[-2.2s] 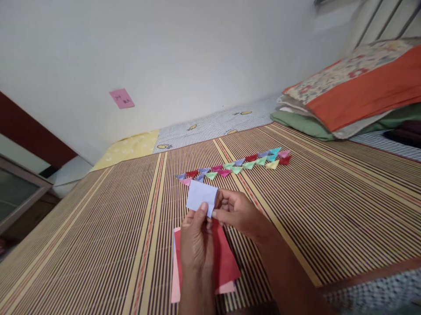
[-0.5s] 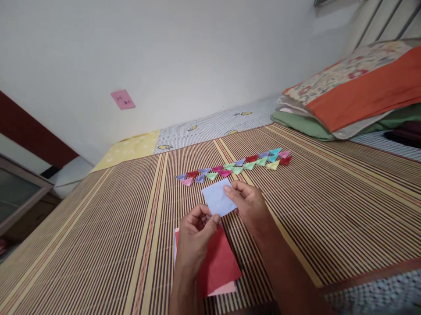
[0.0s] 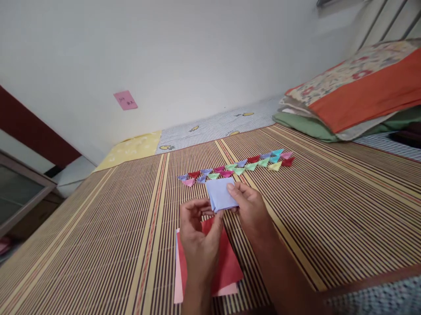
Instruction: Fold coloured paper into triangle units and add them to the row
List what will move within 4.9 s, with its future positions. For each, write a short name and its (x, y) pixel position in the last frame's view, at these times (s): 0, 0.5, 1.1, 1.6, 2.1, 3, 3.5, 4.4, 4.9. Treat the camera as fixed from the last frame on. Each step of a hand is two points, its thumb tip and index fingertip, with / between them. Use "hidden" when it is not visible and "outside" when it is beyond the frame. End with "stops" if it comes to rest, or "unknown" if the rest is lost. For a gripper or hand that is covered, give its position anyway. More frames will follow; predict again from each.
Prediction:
light blue folded paper: (222, 193) (222, 193) (226, 192) (219, 205) (215, 208) (219, 216) (216, 217) (215, 227) (215, 233)
left hand: (219, 210)/(205, 203) (217, 209)/(209, 202) (218, 208)/(210, 205) (197, 204)/(198, 194) (206, 207)/(195, 196) (205, 207)/(211, 213) (213, 210)/(212, 219) (213, 216)/(211, 220) (212, 214)/(213, 227)
right hand: (227, 184)/(230, 196) (225, 185)/(227, 194) (229, 182)/(229, 190) (222, 189)/(225, 202) (216, 196)/(215, 203) (215, 204)/(217, 204) (217, 201)/(217, 205) (220, 211)/(219, 215) (215, 216)/(219, 218)

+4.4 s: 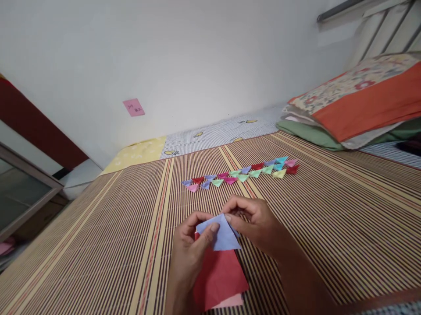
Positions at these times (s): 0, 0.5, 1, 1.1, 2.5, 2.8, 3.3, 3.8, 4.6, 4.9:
light blue folded paper: (220, 234) (220, 239) (218, 236) (220, 241) (224, 231) (216, 223) (210, 224) stops
left hand: (218, 223)/(216, 226) (217, 221)/(218, 234) (222, 225)/(220, 234) (222, 227)/(221, 237) (216, 221)/(213, 213) (202, 215)/(205, 217) (197, 212)/(208, 214) (195, 210)/(212, 211) (213, 233)/(215, 213) (215, 231)/(212, 212)
right hand: (225, 217)/(224, 222) (221, 222)/(224, 225) (221, 222)/(223, 225) (216, 223)/(220, 228) (221, 207)/(225, 215) (220, 209)/(227, 220) (224, 206)/(216, 202) (222, 227)/(214, 219) (220, 218)/(215, 218) (220, 221)/(215, 217)

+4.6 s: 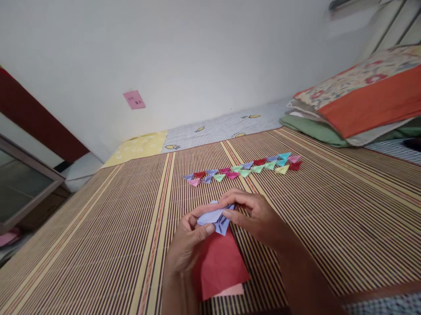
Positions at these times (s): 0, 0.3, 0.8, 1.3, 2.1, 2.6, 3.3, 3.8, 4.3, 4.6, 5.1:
light blue folded paper: (216, 218) (214, 217) (212, 218) (215, 220) (212, 218) (215, 211) (215, 208) (213, 209) (212, 210) (212, 214) (212, 215)
left hand: (216, 226)/(218, 207) (217, 223)/(214, 206) (218, 221)/(214, 210) (218, 218)/(214, 215) (215, 214)/(211, 219) (211, 211)/(206, 212) (207, 207)/(206, 208) (207, 204)/(203, 210) (205, 204)/(197, 207) (211, 206)/(205, 206) (207, 205)/(204, 209)
right hand: (223, 211)/(218, 211) (223, 214)/(218, 211) (224, 219)/(217, 213) (223, 214)/(221, 215) (216, 211)/(218, 213) (220, 202)/(224, 206) (221, 201)/(223, 204) (221, 199)/(226, 207) (220, 200)/(226, 208) (219, 205)/(225, 212) (219, 202)/(222, 202)

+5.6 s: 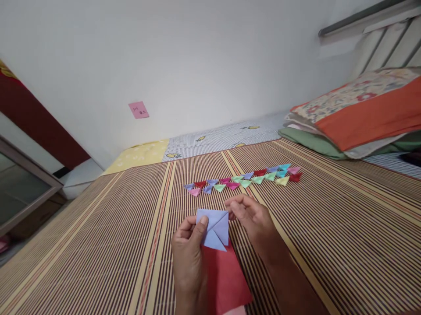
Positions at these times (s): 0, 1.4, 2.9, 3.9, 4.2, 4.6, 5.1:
light blue folded paper: (213, 228) (229, 232) (227, 233) (221, 238) (227, 245) (213, 218) (211, 213)
left hand: (209, 216)/(203, 222) (226, 222)/(225, 235) (228, 229)/(226, 240) (221, 229)/(217, 231) (223, 234)/(215, 247) (205, 218)/(204, 227) (216, 221)/(213, 210)
right hand: (228, 204)/(226, 207) (226, 208)/(230, 218) (225, 212)/(227, 223) (220, 229)/(227, 234) (226, 226)/(233, 236) (243, 197)/(232, 200) (224, 211)/(228, 222)

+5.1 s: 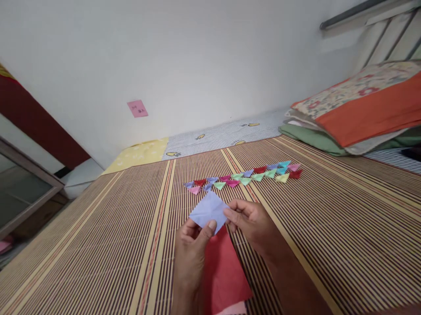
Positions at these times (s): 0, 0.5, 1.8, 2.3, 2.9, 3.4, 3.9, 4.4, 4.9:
light blue folded paper: (210, 212) (220, 217) (225, 214) (213, 225) (211, 215) (210, 218) stops
left hand: (216, 220)/(213, 208) (226, 223)/(225, 214) (217, 221)/(210, 206) (205, 217)/(210, 213) (201, 214)/(207, 212) (213, 218)/(212, 222) (212, 218)/(213, 224) stops
right hand: (223, 209)/(227, 220) (224, 216)/(225, 221) (229, 213)/(232, 220) (221, 222)/(214, 224) (218, 216)/(222, 224) (221, 215)/(230, 227) (222, 216)/(226, 221) (222, 220)/(225, 222) (222, 219)/(226, 225)

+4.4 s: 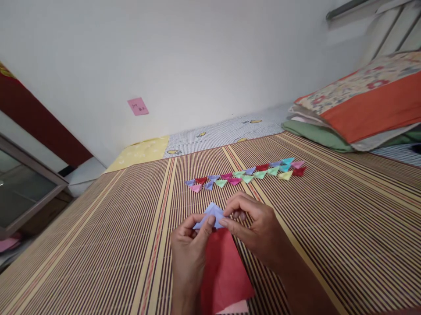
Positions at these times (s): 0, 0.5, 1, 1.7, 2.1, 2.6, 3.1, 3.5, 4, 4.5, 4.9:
light blue folded paper: (212, 217) (213, 217) (215, 217) (215, 219) (218, 219) stops
left hand: (214, 216)/(215, 222) (216, 217)/(216, 223) (222, 219)/(220, 224) (218, 218)/(219, 226) (224, 222)/(221, 229) (220, 220)/(221, 228) (222, 220)/(223, 229) (221, 219)/(223, 227) (219, 219)/(221, 226) (224, 221)/(226, 231) (225, 223)/(225, 232)
right hand: (223, 218)/(227, 220) (224, 217)/(227, 223) (226, 213)/(229, 220) (224, 216)/(223, 220) (227, 212)/(231, 224) (228, 214)/(231, 220) (228, 214)/(233, 224) (229, 217)/(235, 222) (228, 218)/(233, 223) (228, 215)/(235, 224) (229, 214)/(232, 221)

